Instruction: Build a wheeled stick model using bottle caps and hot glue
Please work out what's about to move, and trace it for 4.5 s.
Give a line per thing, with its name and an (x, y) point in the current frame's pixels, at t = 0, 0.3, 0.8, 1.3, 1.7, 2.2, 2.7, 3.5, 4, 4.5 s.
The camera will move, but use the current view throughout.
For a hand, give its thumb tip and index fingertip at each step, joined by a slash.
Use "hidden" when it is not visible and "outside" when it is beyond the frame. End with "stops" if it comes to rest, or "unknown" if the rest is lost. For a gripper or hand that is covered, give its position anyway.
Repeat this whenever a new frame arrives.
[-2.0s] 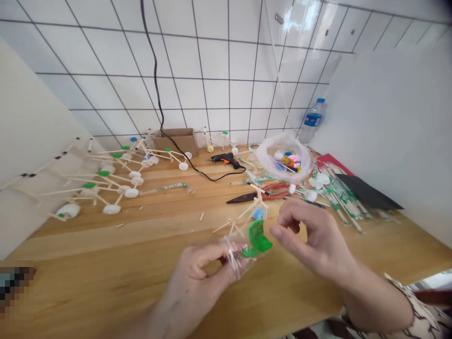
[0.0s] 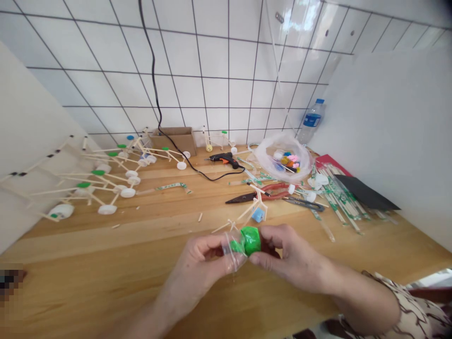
small clear zip bag of green clay: (245, 245) (246, 247) (247, 246) (249, 252) (249, 254) (248, 255) (247, 249) (256, 239) (264, 224) (265, 228)
small piece of green clay: hidden hidden hidden hidden hidden hidden (233, 254) (237, 250) (231, 243) (233, 257)
left hand: (246, 256)/(252, 246) (245, 259)/(252, 249) (248, 265)/(253, 261) (247, 268)/(251, 272) (246, 267)/(254, 260) (250, 266)/(255, 258) (246, 260)/(251, 253) (238, 260)/(247, 245) (229, 246)/(237, 243) (242, 272)/(235, 265)
right hand: (251, 257)/(261, 263) (255, 259)/(261, 265) (255, 257)/(256, 263) (255, 265)/(251, 272) (259, 268)/(263, 274) (257, 271)/(261, 275) (252, 267)/(259, 268) (262, 243)/(263, 246) (275, 228)/(273, 229) (277, 229)/(275, 231)

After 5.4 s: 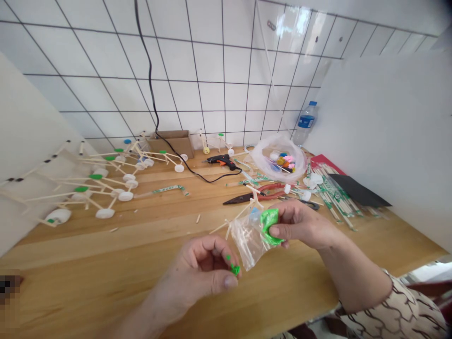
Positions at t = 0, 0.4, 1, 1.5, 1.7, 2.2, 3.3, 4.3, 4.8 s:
small clear zip bag of green clay: (257, 234) (259, 233) (258, 233) (259, 233) (259, 233) (255, 233) (247, 257) (285, 161) (280, 160)
small piece of green clay: (234, 268) (232, 269) (224, 279) (234, 272) (235, 269) (229, 265) (227, 266) (232, 265) (232, 264)
left hand: (240, 285)/(232, 270) (234, 253)/(233, 269) (235, 255)/(223, 281) (239, 264)/(239, 271) (241, 273)/(243, 266) (241, 275)/(234, 266) (241, 266)/(242, 271) (247, 268)/(248, 279) (244, 269)/(246, 277)
right hand: (270, 234)/(268, 235) (271, 232)/(270, 234) (273, 231)/(272, 234) (273, 231)/(270, 232) (273, 232)/(269, 232) (267, 244)/(266, 238) (250, 270)/(240, 274) (295, 156)/(282, 148) (275, 157)/(276, 154)

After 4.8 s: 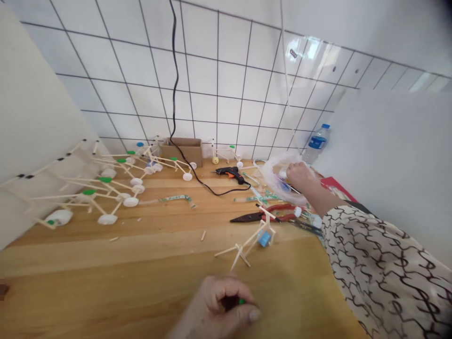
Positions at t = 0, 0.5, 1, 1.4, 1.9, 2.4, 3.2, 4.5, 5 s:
small piece of green clay: (242, 301) (250, 299) (243, 289) (246, 290) (248, 292) (245, 300) (247, 294) (246, 297) (246, 290)
left hand: (256, 311)/(257, 320) (254, 314)/(262, 306) (243, 276)/(247, 301) (253, 289)/(241, 317) (254, 316)/(258, 288) (256, 311)/(251, 306) (250, 299)/(249, 299) (251, 304)/(255, 297) (248, 295)/(252, 291)
right hand: (285, 176)/(286, 173) (294, 177)/(284, 170) (262, 291)/(251, 274) (247, 306)/(242, 299) (251, 298)/(252, 291) (256, 281)/(247, 300) (252, 296)/(244, 295) (247, 303)/(248, 299) (250, 290)/(246, 295)

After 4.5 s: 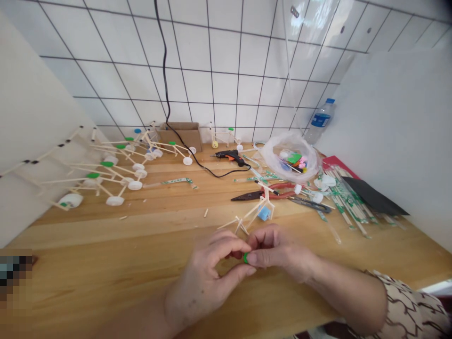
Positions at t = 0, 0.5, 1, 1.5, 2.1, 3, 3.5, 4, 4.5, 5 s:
left hand: (250, 263)/(254, 258) (248, 256)/(251, 252) (244, 251)/(251, 250) (249, 257)/(253, 243) (248, 255)/(253, 252) (246, 256)/(252, 251) (246, 255)/(250, 253) (246, 258)/(250, 254) (246, 256)/(249, 254) (246, 253)/(250, 251)
right hand: (246, 262)/(248, 261) (249, 251)/(246, 257) (249, 251)/(249, 255) (251, 247)/(251, 253) (248, 253)/(248, 255) stops

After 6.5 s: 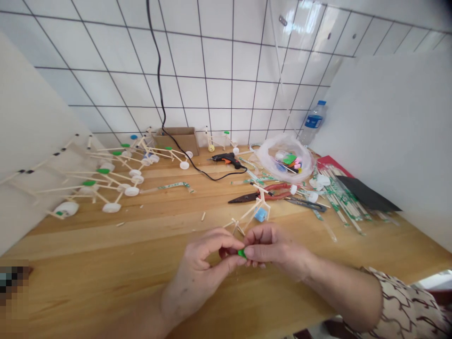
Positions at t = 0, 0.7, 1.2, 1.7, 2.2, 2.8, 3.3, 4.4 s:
left hand: (241, 255)/(244, 254) (243, 258)/(243, 249) (241, 253)/(243, 249) (243, 259)/(245, 248) (245, 258)/(245, 253) (241, 246)/(244, 244) (243, 249)/(245, 249) (242, 253)/(243, 247)
right hand: (245, 252)/(244, 256) (247, 246)/(247, 255) (245, 246)/(247, 254) (244, 252)/(243, 257) (245, 251)/(244, 259) (245, 241)/(247, 255) (244, 249)/(247, 256) (239, 261)/(244, 258)

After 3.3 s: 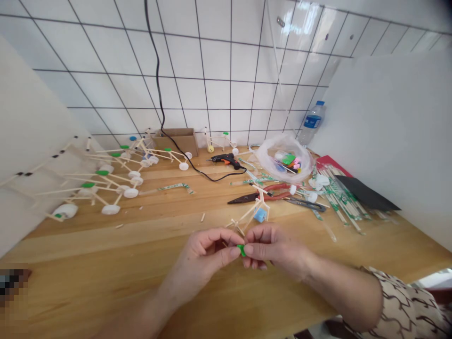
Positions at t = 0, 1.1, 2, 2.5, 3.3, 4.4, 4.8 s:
left hand: (242, 249)/(245, 249) (242, 254)/(242, 247) (241, 260)/(245, 253) (242, 259)/(244, 254) (241, 255)/(245, 252) (243, 256)/(245, 251) (233, 250)/(230, 243)
right hand: (244, 250)/(246, 256) (238, 262)/(244, 259) (248, 250)/(247, 258) (243, 259)/(245, 260) (243, 253)/(244, 258) stops

